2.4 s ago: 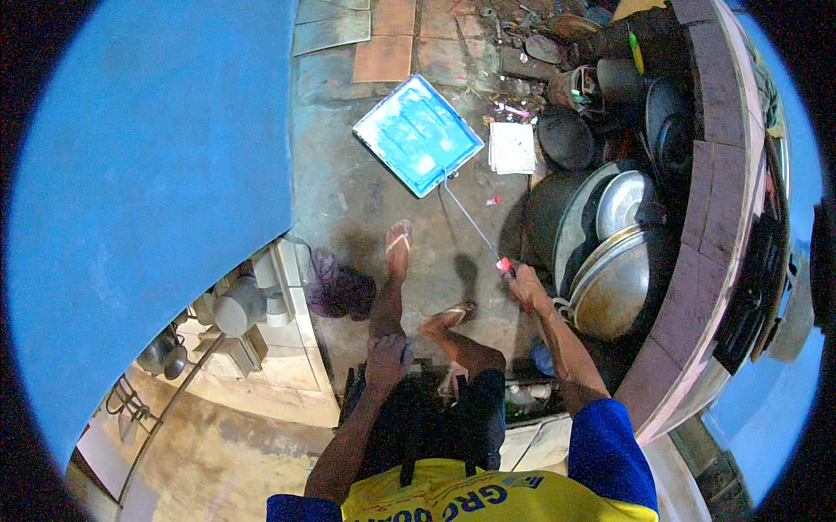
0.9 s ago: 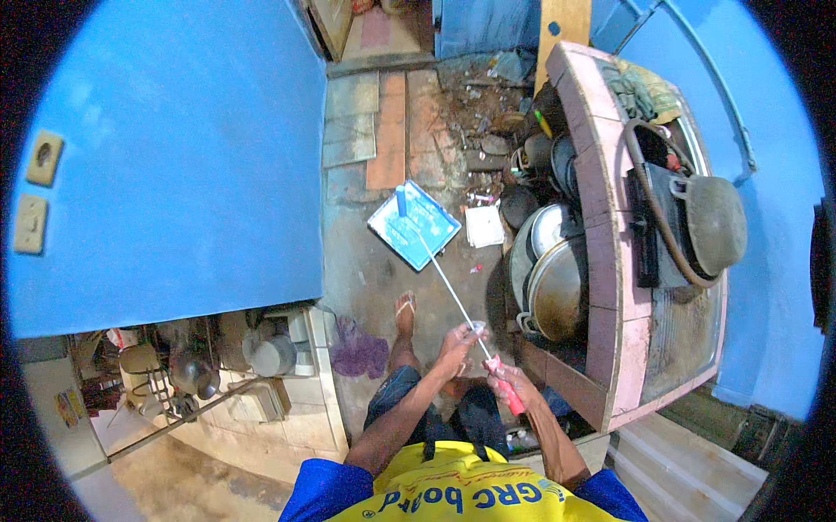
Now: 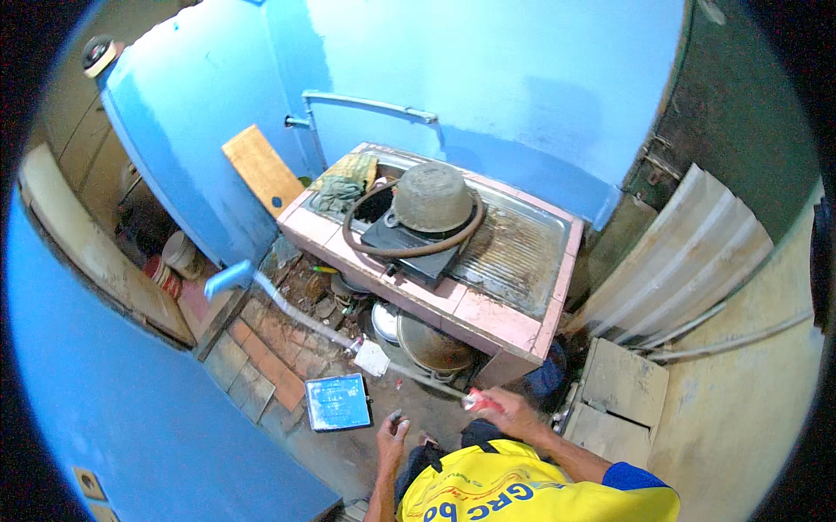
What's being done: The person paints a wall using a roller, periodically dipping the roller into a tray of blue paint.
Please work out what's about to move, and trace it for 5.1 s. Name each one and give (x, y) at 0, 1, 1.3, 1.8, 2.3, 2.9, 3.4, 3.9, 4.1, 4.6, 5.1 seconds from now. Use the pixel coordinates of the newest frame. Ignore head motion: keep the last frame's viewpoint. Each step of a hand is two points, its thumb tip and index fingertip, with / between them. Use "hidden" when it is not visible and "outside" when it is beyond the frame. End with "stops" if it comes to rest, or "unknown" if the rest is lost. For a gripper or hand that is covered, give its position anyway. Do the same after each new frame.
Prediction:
long-handled paint roller: (366, 352) (607, 196) (597, 185) (542, 164) (494, 145) (553, 172) (626, 217) (649, 237) (651, 239) (639, 242) (591, 210)
left hand: (407, 422)/(401, 412) (437, 456)/(439, 458) (437, 449)/(441, 452) (431, 445)/(435, 450) (424, 446)/(425, 447) (423, 446)/(424, 448) (434, 418)/(434, 419) (445, 414)/(443, 415) (449, 415)/(448, 415) (447, 414)/(446, 416) (438, 423)/(438, 424)
right hand: (480, 412)/(478, 398) (652, 255)/(652, 256) (641, 237)/(639, 238) (585, 208)/(591, 215) (527, 179)/(537, 188) (595, 218)/(599, 225) (661, 276)/(662, 283) (679, 299)/(680, 303) (682, 302)/(684, 306) (673, 306)/(674, 307) (630, 267)/(633, 273)

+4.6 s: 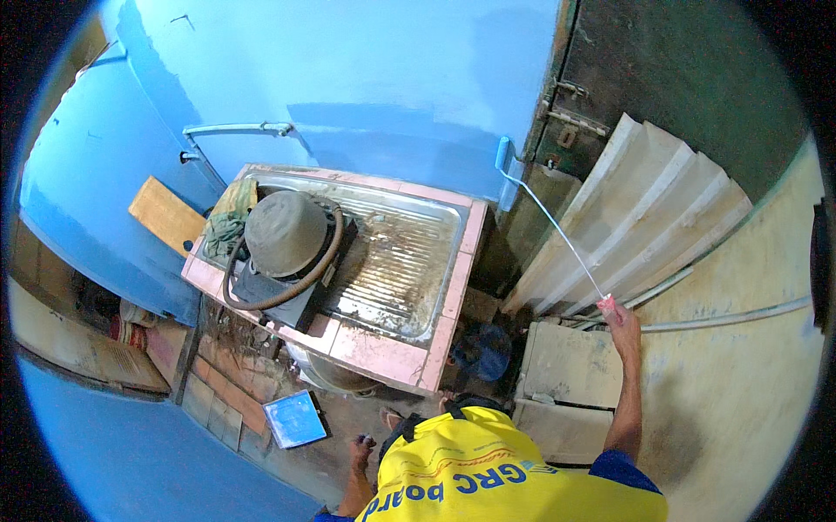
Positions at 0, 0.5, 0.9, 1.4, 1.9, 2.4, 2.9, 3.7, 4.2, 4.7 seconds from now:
long-handled paint roller: (556, 227) (479, 200) (412, 185) (353, 173) (331, 172) (396, 179) (365, 175) (448, 204) (535, 243) (553, 241)
left hand: (370, 435)/(370, 436) (365, 443)/(366, 444) (364, 455)/(366, 457) (353, 462)/(355, 466) (355, 471)/(356, 471) (355, 458)/(356, 460) (355, 459)/(354, 459) (349, 447)/(346, 446) (362, 439)/(360, 437) (370, 435)/(368, 433)
right hand: (608, 310)/(612, 307) (538, 270)/(547, 273) (474, 247)/(482, 248) (402, 217)/(417, 220) (373, 211)/(388, 212) (454, 238)/(467, 241) (413, 223)/(425, 223) (500, 270)/(509, 276) (573, 326)/(578, 329) (600, 334)/(603, 330)

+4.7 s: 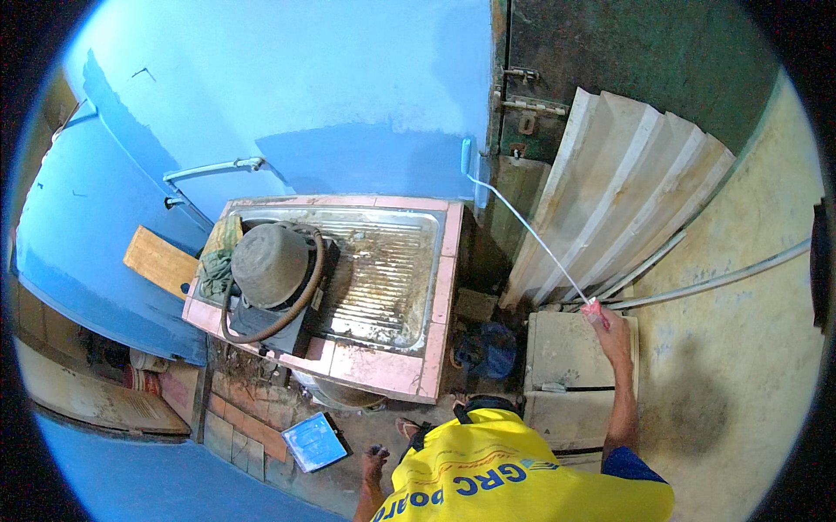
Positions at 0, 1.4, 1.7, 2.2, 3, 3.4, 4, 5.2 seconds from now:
long-handled paint roller: (530, 230) (511, 191) (518, 195) (444, 185) (316, 175) (282, 171) (276, 154) (345, 144)
left hand: (384, 448)/(381, 446) (387, 445)/(385, 443) (389, 446)/(386, 444) (385, 452)/(382, 449) (380, 471)/(379, 471) stops
right hand: (593, 317)/(597, 312) (583, 258)/(592, 262) (589, 270)/(596, 271) (515, 248)/(528, 252) (371, 208)/(394, 214) (330, 190)/(354, 191) (328, 172)/(351, 173) (413, 169)/(442, 175)

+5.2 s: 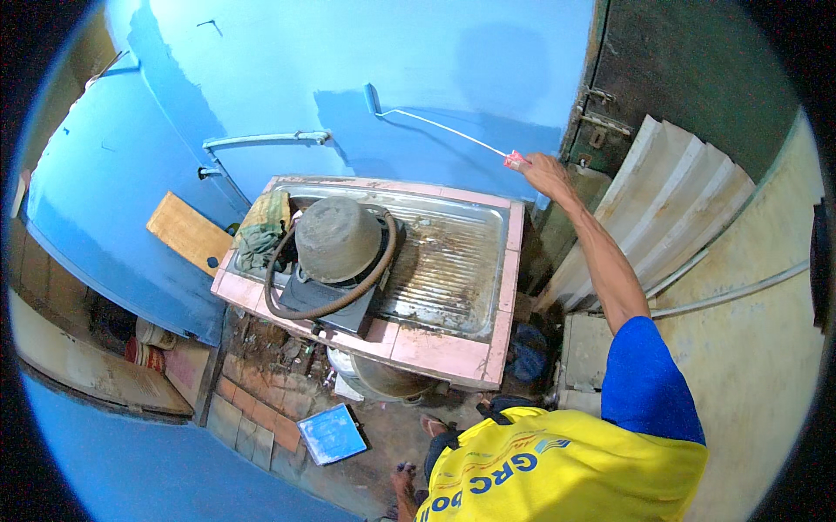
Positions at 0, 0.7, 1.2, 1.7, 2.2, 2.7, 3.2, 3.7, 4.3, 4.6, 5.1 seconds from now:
long-handled paint roller: (444, 128) (546, 150) (602, 171) (627, 183) (633, 186) (588, 171) (482, 147) (379, 138) (437, 167) (401, 165) (409, 170)
left hand: (411, 465)/(408, 463) (415, 457)/(411, 454) (421, 450)/(417, 448) (426, 440)/(421, 437) (431, 441)/(426, 438) (428, 443)/(424, 440) (421, 457)/(417, 456) (407, 464)/(403, 463) (401, 457)/(398, 454) (394, 444)/(388, 441) (402, 476)/(398, 475)
right hand: (510, 162)/(530, 172) (611, 202)/(618, 214) (660, 229)/(668, 244) (685, 251)/(684, 254) (691, 254)/(690, 259) (649, 231)/(651, 237) (548, 194)/(564, 205) (428, 163)/(451, 170) (502, 209)/(517, 214) (453, 206)/(465, 210) (461, 212)/(471, 215)

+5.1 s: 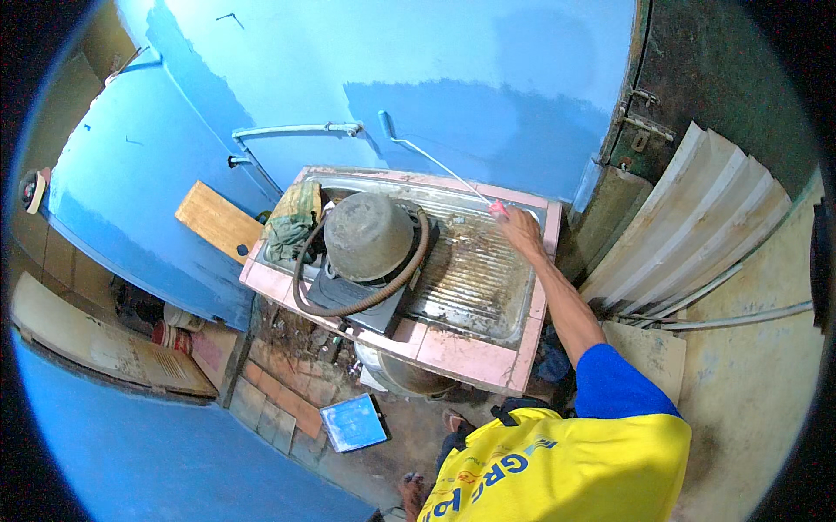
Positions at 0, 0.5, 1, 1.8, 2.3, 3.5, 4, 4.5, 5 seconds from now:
long-handled paint roller: (444, 167) (530, 188) (611, 228) (646, 222) (603, 192) (470, 117) (528, 64) (517, 74) (502, 87)
left hand: (418, 471)/(414, 470) (420, 452)/(416, 449) (426, 444)/(422, 440) (440, 440)/(436, 434) (437, 442)/(433, 437) (426, 449)/(422, 447) (438, 440)/(434, 438) (444, 446)/(442, 445) (443, 447)/(442, 445)
right hand: (497, 213)/(507, 216) (585, 251)/(596, 258) (652, 305)/(655, 309) (687, 306)/(686, 314) (661, 265)/(665, 272) (569, 233)/(572, 213) (660, 165)/(640, 137) (639, 144)/(613, 123) (601, 151)/(579, 128)

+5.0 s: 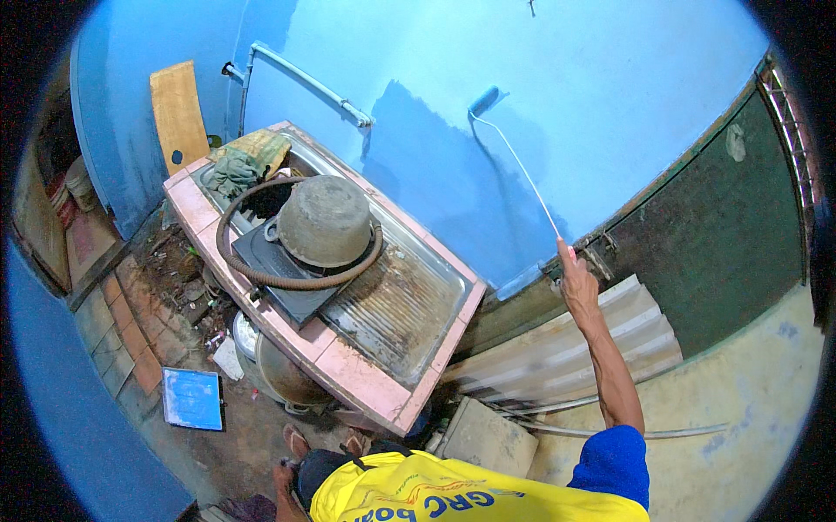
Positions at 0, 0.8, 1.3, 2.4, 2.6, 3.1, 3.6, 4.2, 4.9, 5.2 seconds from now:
long-handled paint roller: (528, 177) (478, 117) (515, 183) (538, 189) (534, 177) (485, 112) (558, 188) (488, 146) (522, 193) (558, 240)
left hand: (291, 462)/(289, 459) (286, 465)/(281, 461) (283, 455)/(281, 452) (282, 459)/(278, 456) (277, 454)/(274, 451) (286, 463)/(281, 460) (285, 456)/(281, 451) (282, 461)/(278, 458) (281, 464)/(277, 460) (287, 453)/(283, 449)
right hand: (568, 263)/(563, 239) (531, 188)/(521, 170) (558, 263)/(550, 245) (573, 294)/(569, 272) (573, 272)/(568, 247) (536, 189)/(527, 168) (609, 283)/(600, 255) (538, 223)/(527, 203) (565, 277)/(556, 255) (591, 324)/(586, 301)

